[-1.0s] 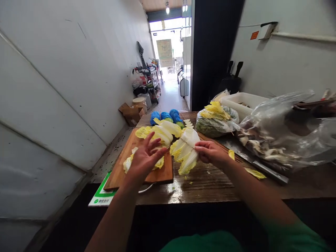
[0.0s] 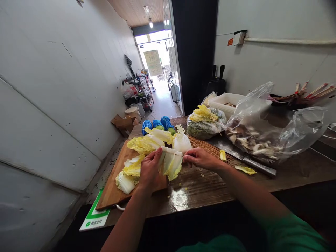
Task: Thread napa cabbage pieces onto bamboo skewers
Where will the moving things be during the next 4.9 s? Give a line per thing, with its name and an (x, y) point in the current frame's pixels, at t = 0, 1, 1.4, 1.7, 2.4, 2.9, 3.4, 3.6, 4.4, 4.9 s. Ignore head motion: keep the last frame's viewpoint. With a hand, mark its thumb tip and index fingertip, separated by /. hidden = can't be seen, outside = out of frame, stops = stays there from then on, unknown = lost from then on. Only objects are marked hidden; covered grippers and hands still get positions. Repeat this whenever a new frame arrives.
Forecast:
bamboo skewer with napa cabbage leaves: (171, 160) (162, 144) (170, 142) (156, 151) (156, 170) (156, 169) (157, 169) (157, 169) (172, 141) (173, 146)
left hand: (162, 149)/(164, 148) (175, 149)/(176, 150) (171, 167)/(171, 171) (149, 155)/(142, 139) (157, 167)/(158, 167) (159, 166)/(159, 165) (158, 166)/(159, 166) (158, 167)/(158, 167) (157, 155)/(155, 147) (166, 147)/(167, 147)
right hand: (183, 159)/(185, 163) (177, 159)/(181, 168) (182, 155)/(181, 161) (178, 164)/(179, 171) (178, 174)/(180, 181) (178, 173)/(180, 181) (178, 172)/(181, 179) (178, 172)/(180, 179) (181, 160)/(179, 161) (176, 163)/(179, 170)

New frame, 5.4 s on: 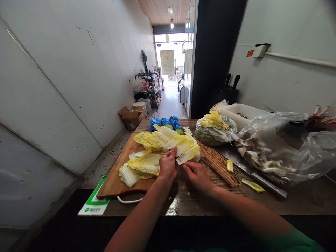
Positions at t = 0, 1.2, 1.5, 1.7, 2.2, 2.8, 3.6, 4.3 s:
bamboo skewer with napa cabbage leaves: (183, 148) (190, 144) (189, 146) (189, 147) (185, 151) (185, 158) (185, 163) (184, 165)
small napa cabbage leaf: hidden (138, 156) (138, 156) (140, 157) (150, 156) (164, 154) stops
left hand: (179, 147)/(179, 148) (160, 149)/(162, 144) (146, 171)/(151, 162) (151, 169)/(155, 165) (156, 158)/(157, 156) (170, 145)/(171, 144) (168, 147)/(171, 146) (169, 148)/(172, 147)
right hand: (183, 166)/(180, 170) (194, 160)/(190, 162) unknown

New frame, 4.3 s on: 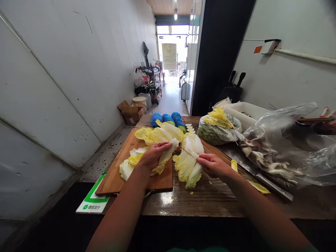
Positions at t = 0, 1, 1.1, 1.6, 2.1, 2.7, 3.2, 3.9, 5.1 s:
bamboo skewer with napa cabbage leaves: (189, 165) (189, 164) (189, 164) (189, 164) (187, 166) (194, 176) (196, 178) (198, 182) (198, 182)
small napa cabbage leaf: (167, 153) (168, 151) (168, 152) (169, 152) (169, 152) (179, 156) stops
left hand: (173, 146)/(176, 144) (173, 144)/(175, 143) (173, 144)/(175, 143) (175, 145)/(176, 144) (176, 145)/(177, 146) (184, 151)/(185, 151) (183, 151)/(185, 150) (183, 151)/(185, 154) (184, 153)/(186, 154)
right hand: (195, 159)/(197, 165) (196, 159)/(199, 165) (196, 159)/(198, 166) (195, 158)/(197, 165) (194, 160)/(196, 168) (191, 159)/(187, 160) (193, 158)/(189, 163) (194, 159)/(187, 159) (193, 161)/(188, 162)

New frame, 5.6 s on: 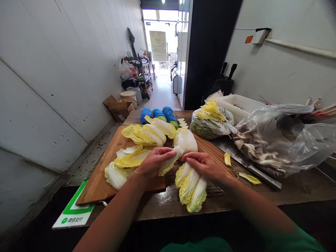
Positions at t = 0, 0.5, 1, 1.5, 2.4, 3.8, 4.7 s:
bamboo skewer with napa cabbage leaves: (192, 183) (192, 183) (193, 187) (196, 189) (195, 188) (182, 163) (186, 168)
small napa cabbage leaf: (171, 160) (172, 161) (172, 165) (172, 165) (173, 167) (164, 157) (167, 156)
left hand: (177, 154)/(180, 156) (178, 153)/(182, 155) (179, 156)/(182, 161) (180, 157)/(184, 160) (181, 158)/(184, 163) (171, 148)/(173, 142) (171, 148)/(171, 146)
right hand: (186, 160)/(181, 163) (186, 159)/(182, 164) (186, 161)/(182, 167) (186, 162)/(180, 165) (185, 162)/(184, 168) (193, 172)/(194, 172) (180, 153)/(189, 161)

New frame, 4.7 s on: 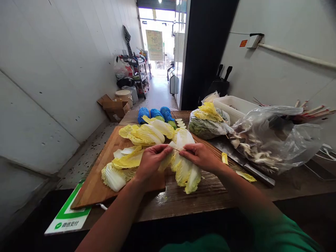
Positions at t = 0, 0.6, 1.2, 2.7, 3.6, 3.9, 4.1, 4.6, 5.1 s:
bamboo skewer with napa cabbage leaves: (186, 168) (189, 182) (191, 183) (194, 181) (195, 183) (195, 183) (194, 183) (194, 182) (192, 179)
left hand: (171, 148)/(171, 146) (171, 150)/(171, 149) (172, 149)/(175, 152) stops
right hand: (180, 153)/(189, 161) (182, 155)/(180, 158) (182, 157)/(175, 157) (185, 156)/(178, 155) (185, 157)/(177, 157) (185, 157)/(177, 157) (185, 157)/(177, 157) (183, 157)/(177, 158) (183, 161)/(179, 157)

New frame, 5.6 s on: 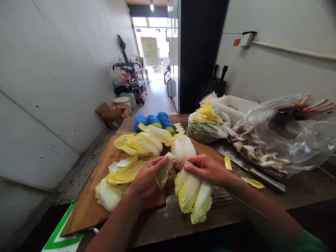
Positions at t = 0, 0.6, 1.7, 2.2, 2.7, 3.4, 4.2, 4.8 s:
bamboo skewer with napa cabbage leaves: (194, 190) (197, 196) (197, 197) (197, 198) stops
left hand: (169, 159)/(173, 161) (171, 161)/(174, 164) (171, 160)/(175, 168) (170, 160)/(175, 166) (171, 161)/(174, 167) (172, 161)/(176, 168) stops

